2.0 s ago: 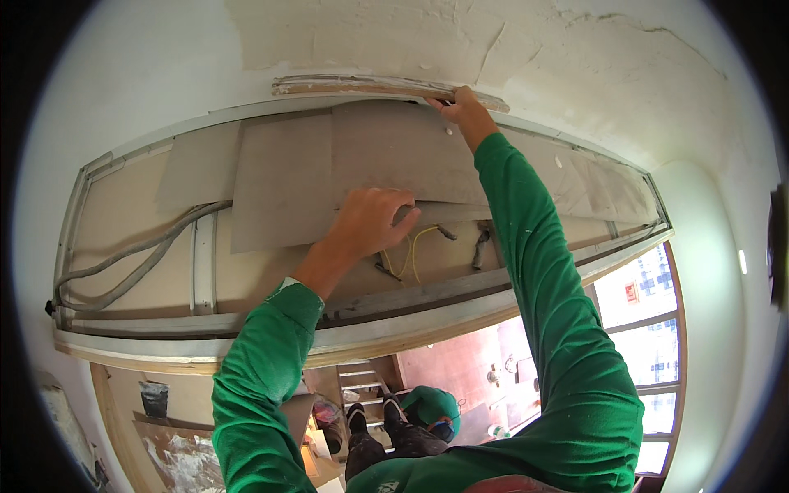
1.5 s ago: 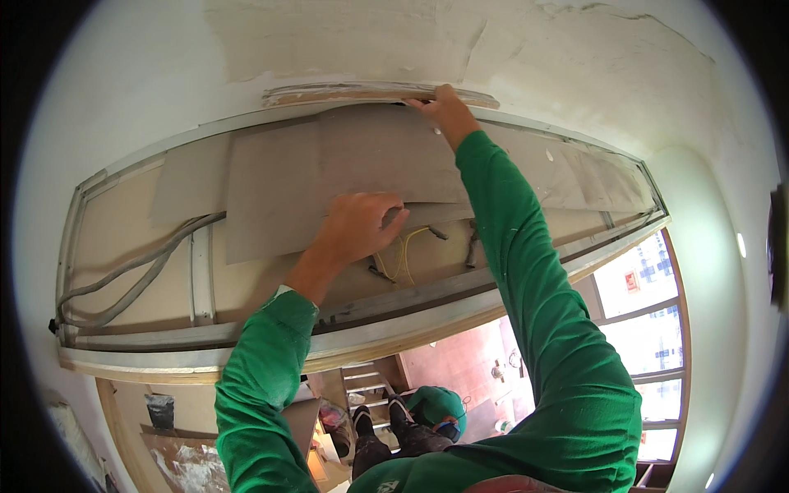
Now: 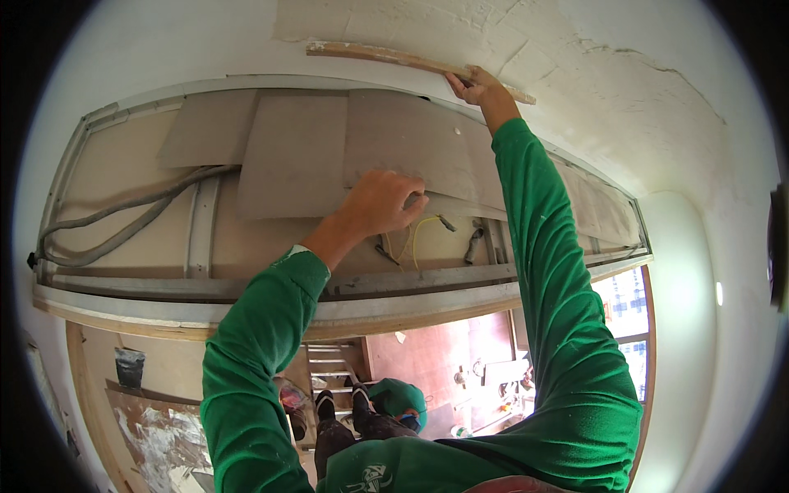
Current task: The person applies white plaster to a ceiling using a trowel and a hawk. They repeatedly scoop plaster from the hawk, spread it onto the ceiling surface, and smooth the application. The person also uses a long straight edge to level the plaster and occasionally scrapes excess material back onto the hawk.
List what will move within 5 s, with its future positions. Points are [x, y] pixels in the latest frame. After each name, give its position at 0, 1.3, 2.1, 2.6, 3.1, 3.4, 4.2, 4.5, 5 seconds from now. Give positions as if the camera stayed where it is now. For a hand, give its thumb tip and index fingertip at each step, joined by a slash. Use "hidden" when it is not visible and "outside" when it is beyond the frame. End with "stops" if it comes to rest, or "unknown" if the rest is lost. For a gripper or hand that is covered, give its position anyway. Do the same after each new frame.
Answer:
long wooden straight edge: [422, 64] [454, 17] [483, 18] [451, 78] [453, 75] [466, 47] [544, 4] [571, 9] [394, 70]
right hand: [469, 64]/[460, 66] [516, 25]/[501, 26] [545, 40]/[528, 38] [495, 95]/[489, 92] [497, 81]/[489, 80] [514, 60]/[505, 61] [583, 26]/[568, 20] [604, 33]/[587, 23] [439, 77]/[431, 74]

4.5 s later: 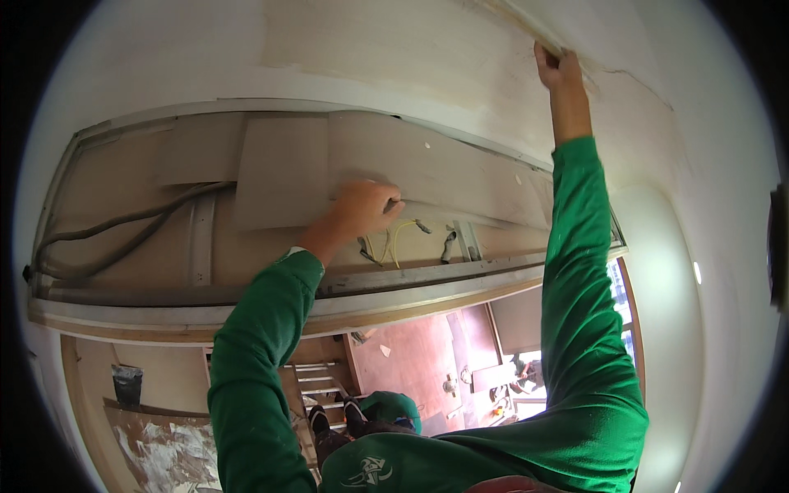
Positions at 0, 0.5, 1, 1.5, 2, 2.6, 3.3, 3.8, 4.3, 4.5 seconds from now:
long wooden straight edge: [533, 27] [372, 92] [381, 67] [417, 2] [467, 7] [402, 149] [398, 134] [408, 121] [422, 121] [435, 106]
left hand: [402, 204]/[394, 203] [396, 206]/[388, 204] [404, 207]/[395, 206] [403, 205]/[395, 203] [405, 205]/[395, 202] [392, 180]/[379, 172] [351, 131]/[362, 157] [353, 113]/[361, 124] [374, 129]/[377, 143] [450, 244]/[442, 238]
right hand: [562, 47]/[547, 39] [413, 96]/[405, 95] [427, 64]/[418, 63] [478, 10]/[464, 7] [543, 43]/[525, 35] [470, 164]/[463, 159] [449, 139]/[432, 136] [434, 117]/[426, 111] [442, 120]/[433, 115] [467, 117]/[459, 112]

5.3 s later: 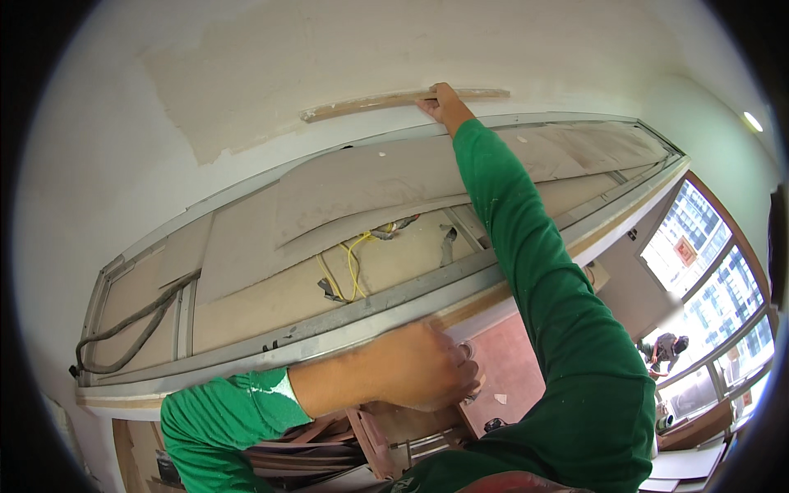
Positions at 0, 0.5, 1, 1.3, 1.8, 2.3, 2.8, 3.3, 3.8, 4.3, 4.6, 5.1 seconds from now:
long wooden straight edge: [407, 99] [422, 77] [417, 24] [366, 16] outside [466, 292] [541, 408] [543, 430] [492, 473] [464, 491] [459, 490] outside
left hand: [467, 383]/[447, 374] [468, 386]/[455, 380] [467, 385]/[456, 376] [452, 378]/[443, 369] [469, 380]/[449, 365] [446, 348]/[428, 336] [468, 442]/[471, 419] [475, 478]/[479, 444] outside/[421, 484] outside outside outside
right hand: [433, 85]/[430, 90] [442, 65]/[443, 68] [442, 29]/[451, 31] outside/[416, 2] outside [623, 284]/[605, 260] [616, 401]/[603, 386] [582, 427]/[574, 416] [549, 459]/[539, 450] [561, 467]/[530, 451] [568, 453]/[525, 443] [533, 461]/[500, 464]

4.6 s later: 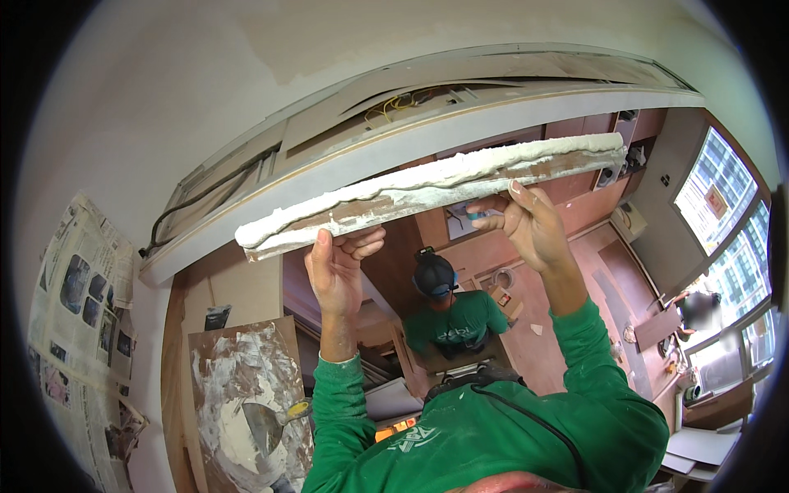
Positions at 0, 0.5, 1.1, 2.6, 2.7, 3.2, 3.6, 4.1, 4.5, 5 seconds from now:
long wooden straight edge: [432, 187] [385, 243] [248, 351] [367, 209] [376, 209] [404, 234] [420, 248] [432, 258] [436, 250] [457, 221]
putty knife with yellow and grey handle: [271, 423] [271, 423] [271, 423] [577, 144] [575, 146] [516, 189] [492, 212] [475, 227] [452, 235] [404, 248]
left hand: [318, 235]/[352, 213] [343, 278]/[367, 250] [255, 393]/[254, 357] [254, 341]/[266, 307] [260, 335]/[273, 300] [350, 295]/[362, 261] [415, 282]/[421, 254] [440, 279]/[443, 258] [448, 273]/[451, 256] [455, 259]/[448, 245]
right hand: [518, 182]/[485, 178] [493, 190]/[466, 188] [324, 377]/[313, 367] [590, 181]/[581, 163] [589, 180]/[580, 162] [547, 211]/[544, 200] [529, 231]/[529, 218] [520, 240]/[522, 228] [499, 244]/[499, 228] [454, 263]/[452, 246]

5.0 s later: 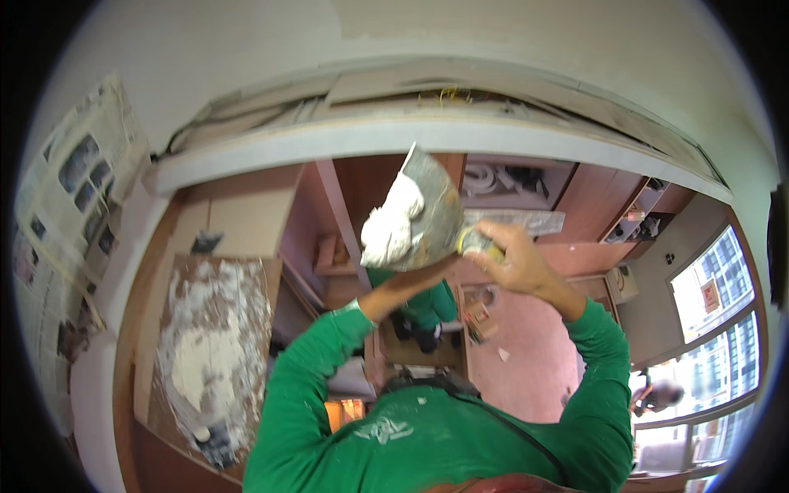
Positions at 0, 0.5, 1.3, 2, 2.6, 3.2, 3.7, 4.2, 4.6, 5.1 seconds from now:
long wooden straight edge: [475, 222] [391, 186] [348, 113] [315, 139] [313, 136] [318, 135] [260, 231] [179, 282] [183, 285] [182, 289]
putty knife with yellow and grey handle: [432, 224] outside outside [410, 14] [396, 12] [330, 6] [332, 356] [270, 426] [272, 391] [302, 348]
left hand: [462, 257]/[459, 241] [360, 179]/[381, 175] [270, 92]/[290, 98] [269, 107]/[287, 114] [274, 104]/[294, 108] [250, 110]/[272, 102] [163, 302]/[184, 286] [130, 325]/[147, 320] [140, 321]/[151, 320] [212, 438]/[190, 454]
right hand: [467, 256]/[469, 240] [470, 88]/[458, 98] [442, 1]/[437, 5] [437, 4]/[427, 11] outside [474, 45]/[425, 38] [522, 220]/[463, 185] [442, 260]/[383, 235] [438, 268]/[388, 250] [421, 270]/[374, 255]

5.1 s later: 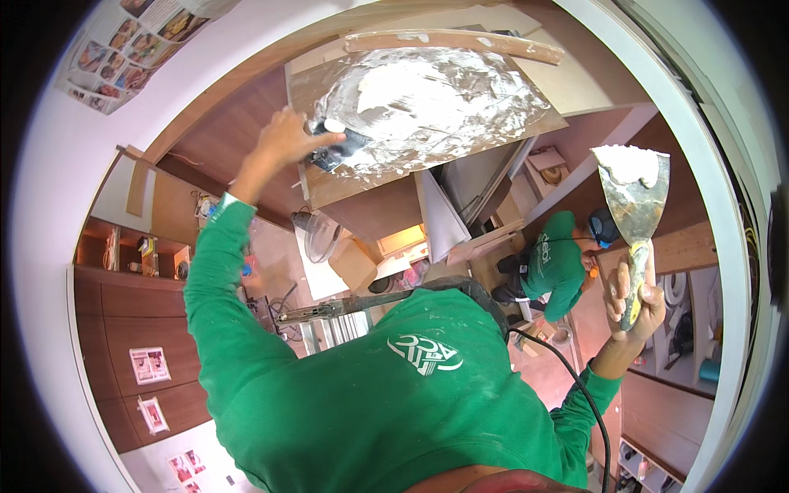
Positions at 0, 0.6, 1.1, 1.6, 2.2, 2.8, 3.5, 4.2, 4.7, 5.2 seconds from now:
putty knife with yellow and grey handle: [636, 219] [616, 200] [624, 210] [615, 160] [647, 213] [590, 143] [502, 121] [395, 53] [427, 68] [407, 61]
blue metal scraper plate: [337, 144] [330, 140] [319, 122] [552, 117] [606, 157] [448, 87] [306, 114] [303, 113] stops
left hand: [343, 137]/[304, 125] [317, 159]/[297, 133] [294, 109]/[309, 96] [502, 94]/[523, 95] [589, 119]/[617, 141] [415, 66]/[449, 76] [283, 131]/[303, 132] [287, 130]/[305, 133] [288, 126]/[307, 125] [292, 125]/[310, 127]
right hand: [645, 287]/[635, 230] [628, 277]/[613, 228] [623, 272]/[617, 219] [630, 242]/[636, 194] [656, 286]/[665, 238] [602, 185]/[599, 162] [517, 116]/[524, 129] [430, 46]/[408, 41] [460, 70]/[439, 66] [432, 61]/[418, 61]

